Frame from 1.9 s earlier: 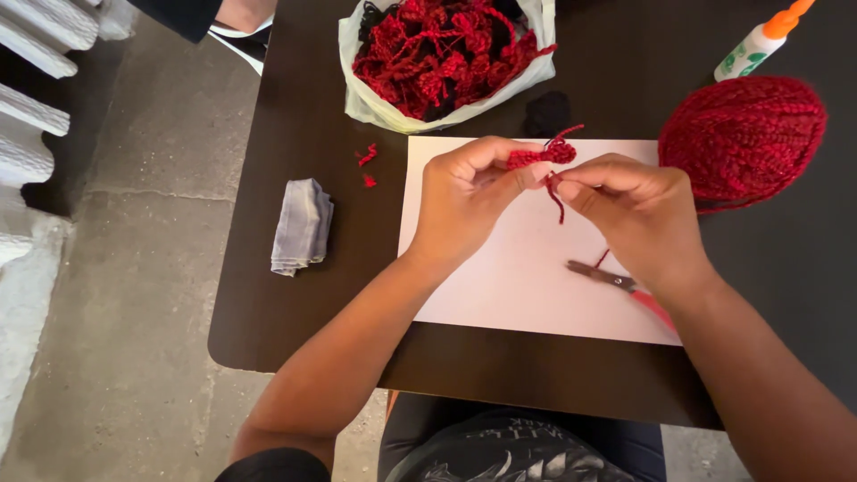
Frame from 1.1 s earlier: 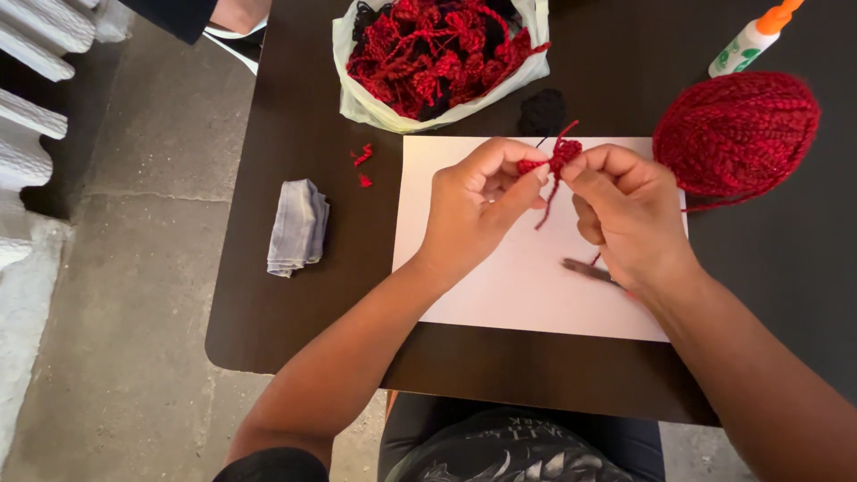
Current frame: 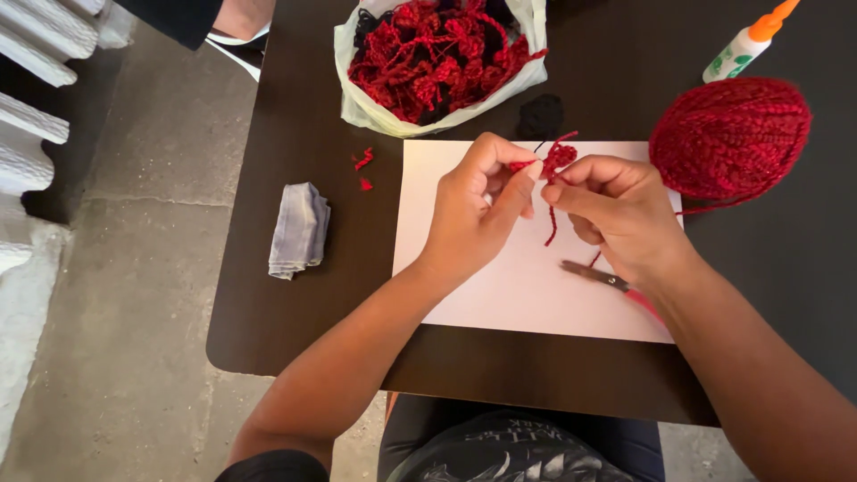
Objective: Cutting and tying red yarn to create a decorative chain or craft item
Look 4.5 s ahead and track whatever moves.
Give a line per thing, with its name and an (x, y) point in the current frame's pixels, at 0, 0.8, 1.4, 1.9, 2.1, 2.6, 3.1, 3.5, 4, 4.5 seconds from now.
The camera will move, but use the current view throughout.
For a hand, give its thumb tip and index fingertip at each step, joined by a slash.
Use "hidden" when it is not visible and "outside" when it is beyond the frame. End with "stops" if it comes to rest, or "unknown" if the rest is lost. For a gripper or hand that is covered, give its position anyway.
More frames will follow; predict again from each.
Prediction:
small red yarn bow: (549, 161) (540, 156) (534, 214) (536, 200) (537, 200) (526, 202) (526, 196) (518, 198) (514, 188) (510, 197)
left hand: (531, 169)/(536, 162) (525, 164)/(528, 158) (530, 209)/(538, 215) (529, 198)/(532, 203) (529, 197)/(533, 199) (526, 188)/(529, 197) (524, 202)/(527, 197) (529, 208)/(526, 199) (510, 206)/(509, 201) (506, 208)/(509, 199)
right hand: (546, 189)/(555, 191) (558, 188)/(557, 182) (550, 218)/(547, 215) (548, 207)/(549, 208) (545, 206)/(546, 205) (544, 210)/(542, 208) (550, 209)/(539, 212) (549, 205)/(533, 205) (541, 219)/(532, 232) (528, 228)/(518, 226)

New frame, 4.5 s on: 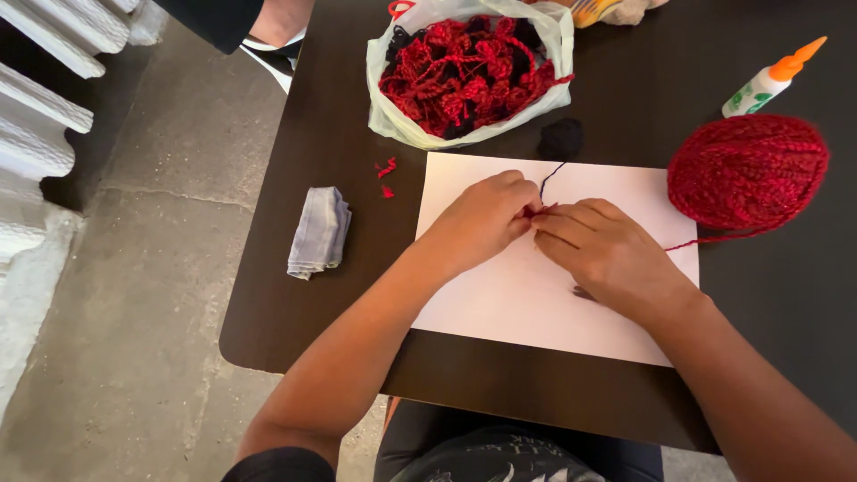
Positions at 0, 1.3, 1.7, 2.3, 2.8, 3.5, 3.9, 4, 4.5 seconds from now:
small red yarn bow: (533, 212) (530, 218) (534, 224) (532, 221) (535, 210) (546, 215) (538, 196) stops
left hand: (527, 222)/(530, 214) (531, 211)/(539, 215) (524, 215)/(536, 212) (525, 222)/(536, 215) (541, 225)/(543, 218) (542, 210)/(544, 202) (534, 194)/(537, 192) (533, 189)/(537, 188) (531, 181)/(538, 180)
right hand: (550, 243)/(539, 241) (546, 237)/(533, 233) (552, 212)/(541, 215) (535, 199)/(531, 208) (551, 201)/(545, 200) (561, 208)/(551, 201) (551, 215)/(554, 198) (556, 210)/(556, 198) (555, 205)/(553, 199)

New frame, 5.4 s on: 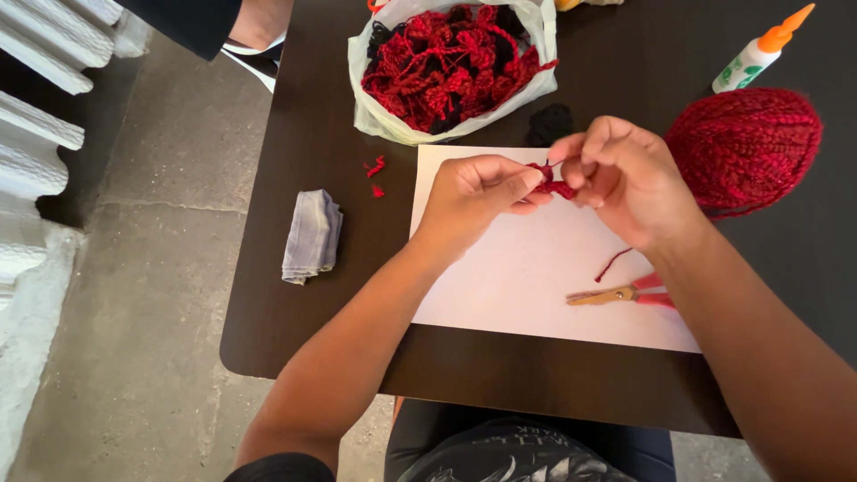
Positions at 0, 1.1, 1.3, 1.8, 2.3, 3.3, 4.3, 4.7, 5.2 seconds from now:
small red yarn bow: (552, 185) (555, 164) (553, 168) (539, 174) (538, 194) (521, 211) (520, 212) (552, 168) (525, 149)
left hand: (537, 177)/(542, 179) (519, 172)/(520, 184) (518, 168)/(521, 182) (512, 183)/(515, 193) (518, 194)/(511, 203) (537, 207)/(532, 212) (533, 211)/(536, 218) (537, 188)/(535, 171) (527, 164)/(517, 139)
right hand: (588, 151)/(591, 159) (603, 131)/(615, 141) (583, 145)/(580, 141) (556, 184)/(542, 149) (562, 178)/(550, 167) (545, 183)/(545, 187) (550, 186)/(545, 188) (572, 155)/(549, 152) (551, 173)/(548, 166)

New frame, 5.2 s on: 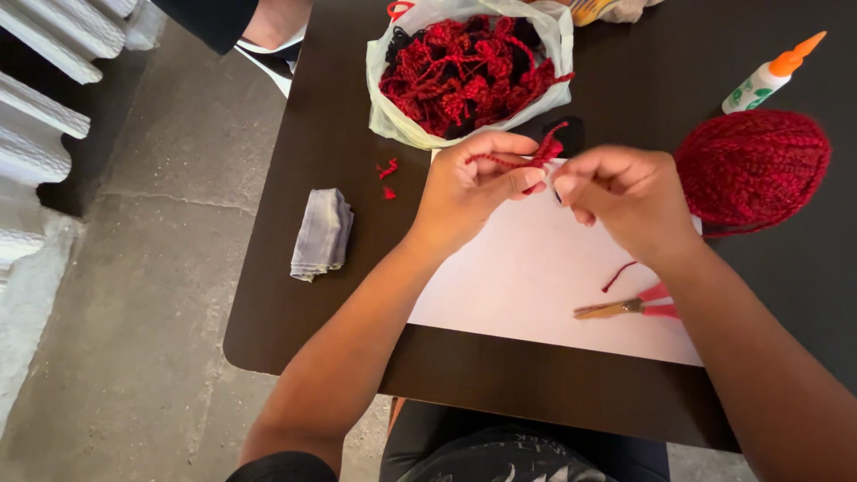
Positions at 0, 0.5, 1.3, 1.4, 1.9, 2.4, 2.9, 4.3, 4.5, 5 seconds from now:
small red yarn bow: (541, 158) (555, 163) (550, 166) (555, 164) (552, 165) (562, 175) (554, 175) (543, 211) (545, 203) (550, 198)
left hand: (542, 172)/(533, 148) (542, 169)/(545, 153) (530, 156)/(537, 159) (540, 164)/(546, 159) (551, 188)/(540, 157) (557, 191)/(553, 162) (551, 194)/(548, 170) (559, 210)/(549, 211) (548, 210)/(545, 203) (555, 210)/(543, 200)
right hand: (564, 183)/(561, 176) (549, 201)/(552, 214) (586, 157)/(596, 169) (589, 158)/(594, 169) (583, 158)/(568, 143) (565, 174)/(562, 164) (577, 176)/(582, 155) (561, 193)/(567, 191) stops

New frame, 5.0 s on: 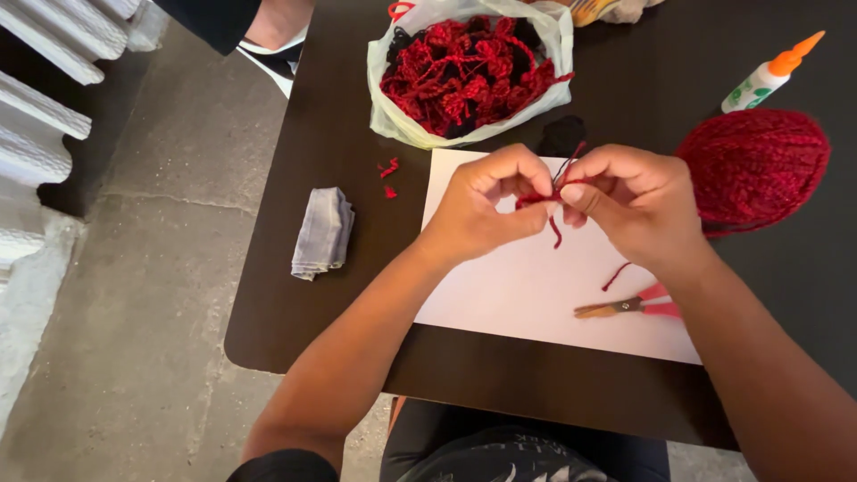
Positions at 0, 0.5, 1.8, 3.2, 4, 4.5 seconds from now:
small red yarn bow: (549, 197) (551, 201) (558, 159) (552, 154) (570, 200) (556, 155)
left hand: (554, 208)/(542, 198) (563, 209)/(557, 189) (544, 177)/(538, 157) (531, 169)/(525, 159) (555, 211)/(552, 199) (535, 173)/(527, 165)
right hand: (562, 189)/(565, 190) (570, 183)/(572, 189) (562, 182)/(566, 168) (581, 177)/(575, 172) (561, 219)/(569, 205) (576, 209)/(565, 145)

